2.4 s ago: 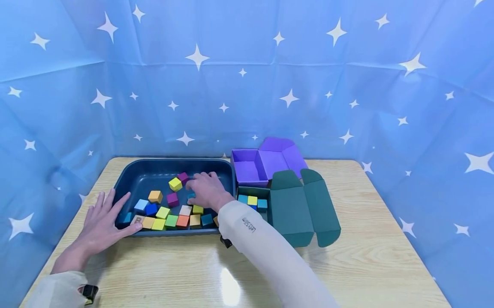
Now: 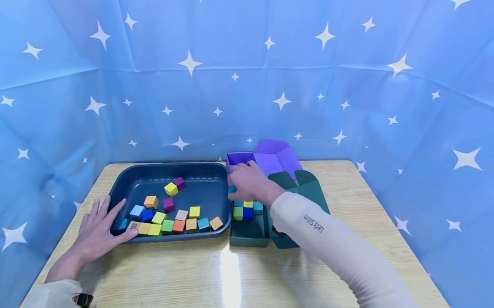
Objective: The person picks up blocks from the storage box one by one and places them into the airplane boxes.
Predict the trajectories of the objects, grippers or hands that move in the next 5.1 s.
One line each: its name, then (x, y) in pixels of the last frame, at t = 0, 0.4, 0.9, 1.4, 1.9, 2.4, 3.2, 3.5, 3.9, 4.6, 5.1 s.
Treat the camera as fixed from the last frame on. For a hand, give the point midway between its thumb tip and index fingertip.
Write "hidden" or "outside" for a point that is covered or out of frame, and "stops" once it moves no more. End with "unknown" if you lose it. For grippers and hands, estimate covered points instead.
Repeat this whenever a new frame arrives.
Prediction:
teal block: (232, 190) (249, 200) (255, 209) (257, 211) (258, 213) stops
yellow block: (194, 212) (194, 212) (194, 212) (194, 212) (194, 212) (194, 212) (194, 212) (194, 212) (193, 212) (193, 209) (205, 201)
right hand: (235, 194) (253, 204) (262, 211) (260, 211) (260, 210) (253, 204) (203, 207) (201, 209) (199, 212) (199, 211) (210, 202)

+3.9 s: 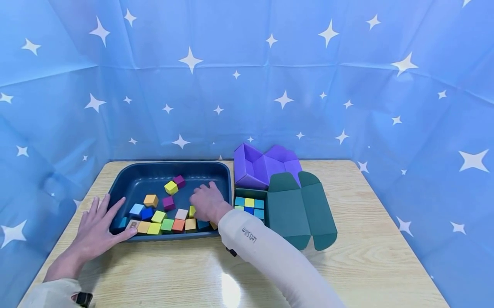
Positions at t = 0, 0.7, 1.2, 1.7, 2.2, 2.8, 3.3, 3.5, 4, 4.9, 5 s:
yellow block: (193, 211) (192, 209) (205, 200) (233, 191) (245, 203) (239, 216) (237, 220) (237, 220) (237, 220) stops
right hand: (199, 211) (198, 211) (210, 201) (238, 193) (250, 205) (246, 218) (242, 218) (242, 218) (242, 219) (224, 215) (221, 215)

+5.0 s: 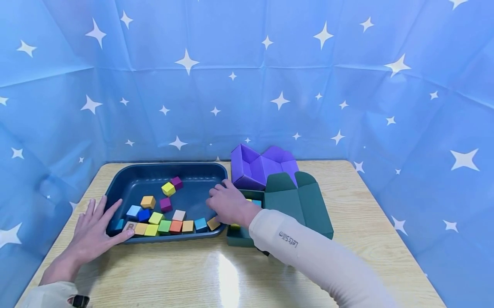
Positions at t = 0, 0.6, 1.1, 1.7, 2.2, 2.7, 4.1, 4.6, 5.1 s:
light orange block: (213, 223) (212, 222) (212, 222) (211, 217) (219, 205) (224, 197) (245, 220) stops
right hand: (218, 216) (216, 223) (218, 223) (215, 219) (223, 208) (230, 201) (250, 219) (249, 221) (245, 214)

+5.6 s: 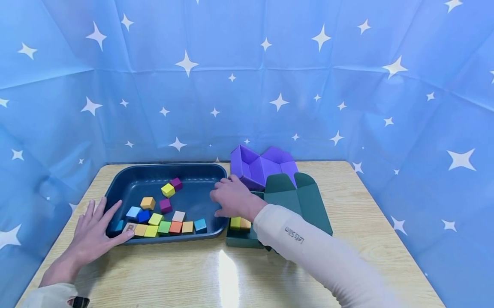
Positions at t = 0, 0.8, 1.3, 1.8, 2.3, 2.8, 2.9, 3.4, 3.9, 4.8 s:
teal block: (200, 226) (199, 224) (199, 224) (198, 216) (209, 205) (239, 197) (243, 198) (254, 215) (254, 221) (255, 223)
right hand: (221, 210) (204, 223) (204, 226) (203, 217) (214, 207) (242, 198) (247, 200) (259, 215) (260, 219) (259, 222)

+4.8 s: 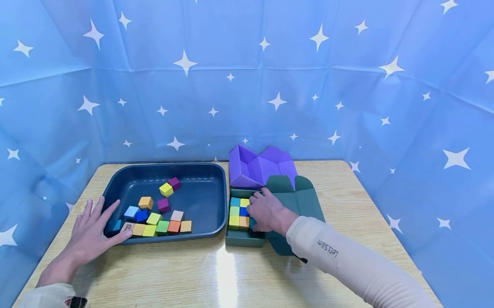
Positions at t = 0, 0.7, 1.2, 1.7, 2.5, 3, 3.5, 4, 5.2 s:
light orange block: (186, 226) (186, 226) (186, 226) (186, 226) (184, 224) (189, 213) (209, 198) (235, 192) (231, 223)
right hand: (257, 221) (240, 213) (206, 214) (191, 222) (192, 224) (197, 215) (217, 201) (246, 196) (243, 228)

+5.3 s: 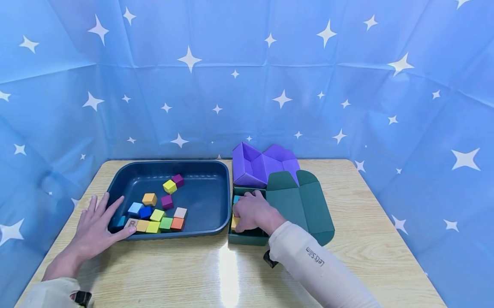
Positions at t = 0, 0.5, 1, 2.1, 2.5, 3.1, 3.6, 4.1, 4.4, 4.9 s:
pale pink block: (181, 213) (181, 213) (181, 213) (181, 213) (181, 213) (178, 213) (177, 213) (178, 212) (178, 207) (196, 197)
right hand: (247, 227) (244, 230) (244, 229) (208, 201) (188, 208) (185, 215) (185, 213) (184, 214) (184, 210) (200, 200)

